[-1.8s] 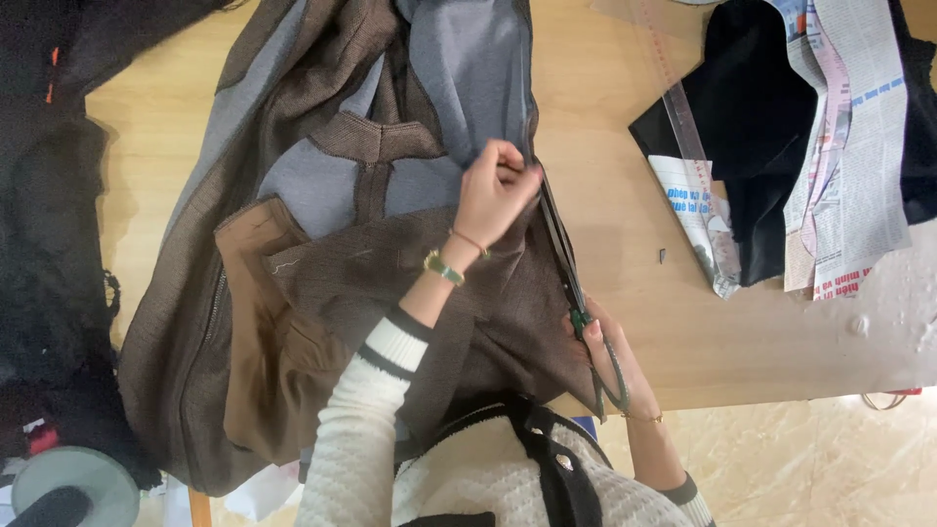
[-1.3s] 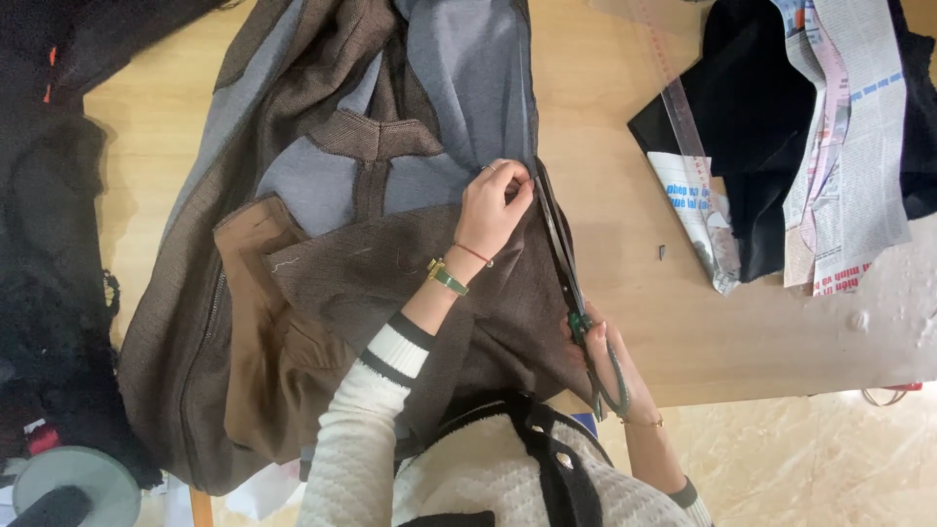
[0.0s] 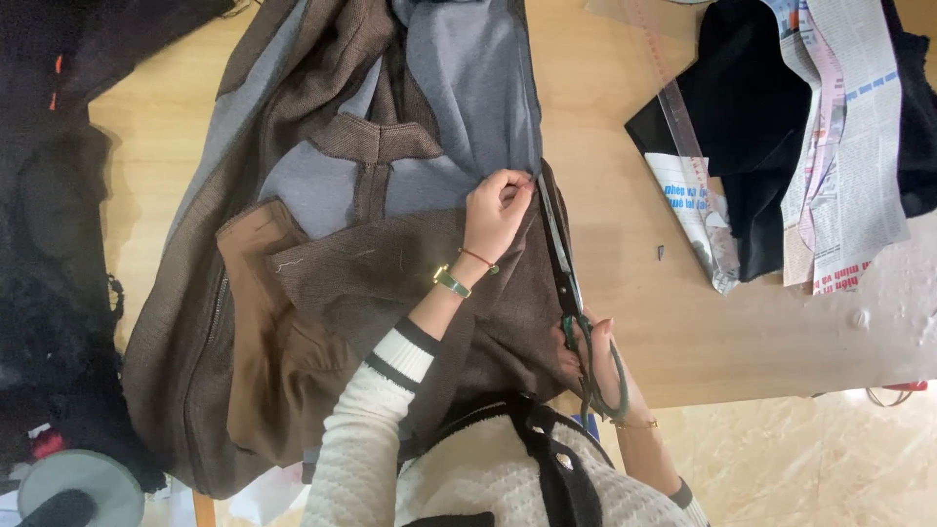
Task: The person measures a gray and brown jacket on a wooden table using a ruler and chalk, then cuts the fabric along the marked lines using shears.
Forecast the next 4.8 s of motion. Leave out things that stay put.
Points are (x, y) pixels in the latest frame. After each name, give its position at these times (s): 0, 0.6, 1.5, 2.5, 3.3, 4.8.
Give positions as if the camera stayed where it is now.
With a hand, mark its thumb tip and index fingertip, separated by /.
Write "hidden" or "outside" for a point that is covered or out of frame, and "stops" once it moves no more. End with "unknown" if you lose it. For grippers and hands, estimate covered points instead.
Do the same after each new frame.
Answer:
left hand: (529, 187)/(528, 189) (532, 173)/(529, 178) (538, 176)/(533, 183) (527, 179)/(523, 185) (526, 137)/(521, 151) (518, 173)/(515, 175)
right hand: (600, 307)/(544, 333) (553, 318)/(582, 277) (631, 306)/(552, 328) (598, 324)/(560, 315) (561, 307)/(572, 273) (569, 308)/(558, 269)

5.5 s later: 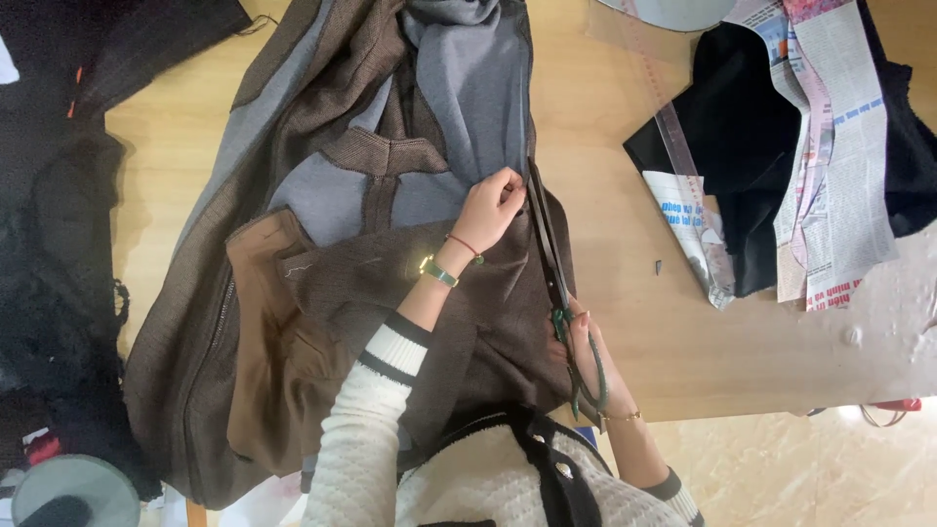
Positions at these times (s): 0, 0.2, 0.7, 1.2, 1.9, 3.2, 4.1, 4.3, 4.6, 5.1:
left hand: (525, 190)/(523, 191) (526, 192)/(525, 194) (526, 150)/(514, 159) (509, 144)/(509, 157) (526, 178)/(517, 171) (517, 171)/(514, 174) (527, 171)/(525, 175) stops
right hand: (587, 307)/(538, 296) (584, 302)/(533, 305) (534, 320)/(574, 276) (573, 316)/(559, 275) (557, 315)/(570, 276) (587, 301)/(530, 309) (575, 323)/(565, 292) (588, 314)/(537, 306) (576, 324)/(555, 289) (563, 324)/(560, 287)

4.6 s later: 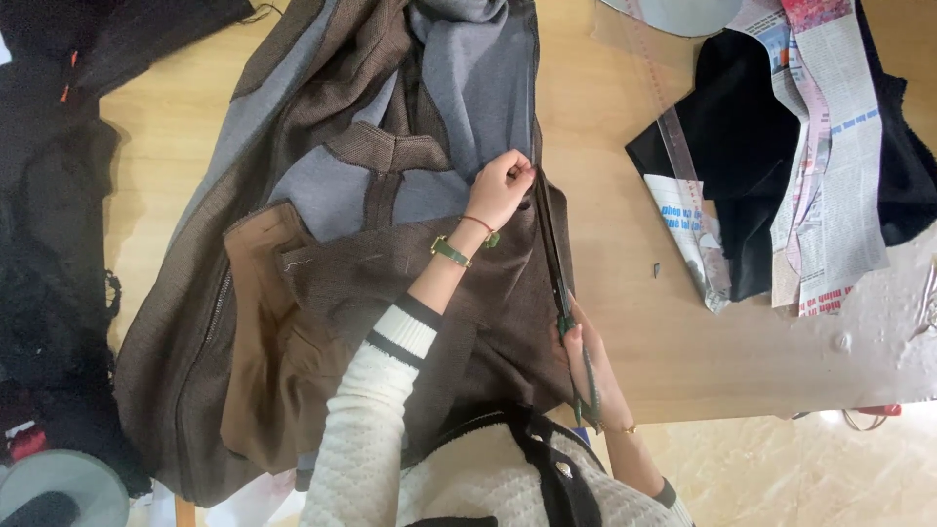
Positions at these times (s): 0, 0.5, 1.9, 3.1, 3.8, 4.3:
green-handled tailor's shears: (561, 299) (561, 296) (555, 264) (551, 260) (548, 262) (547, 244)
left hand: (534, 172)/(531, 175) (534, 176)/(531, 178) (533, 178)/(534, 180) (528, 149)/(527, 159) (519, 153)/(520, 165) (519, 161)/(522, 173)
right hand: (581, 324)/(558, 289) (567, 324)/(563, 286) (591, 286)/(547, 271) (571, 283)/(551, 253) (579, 285)/(542, 258) (607, 245)/(525, 280)

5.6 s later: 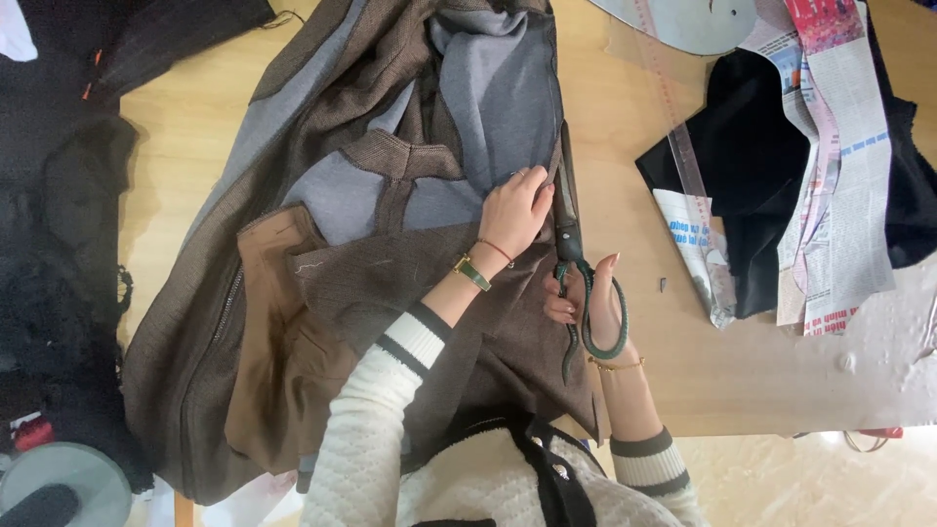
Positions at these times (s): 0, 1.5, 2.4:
green-handled tailor's shears: (570, 249) (548, 252) (645, 289)
left hand: (554, 189)/(542, 189) (531, 135)/(528, 145) (546, 298)/(543, 263)
right hand: (626, 254)/(546, 286) (575, 265)/(545, 245) (626, 320)/(661, 285)

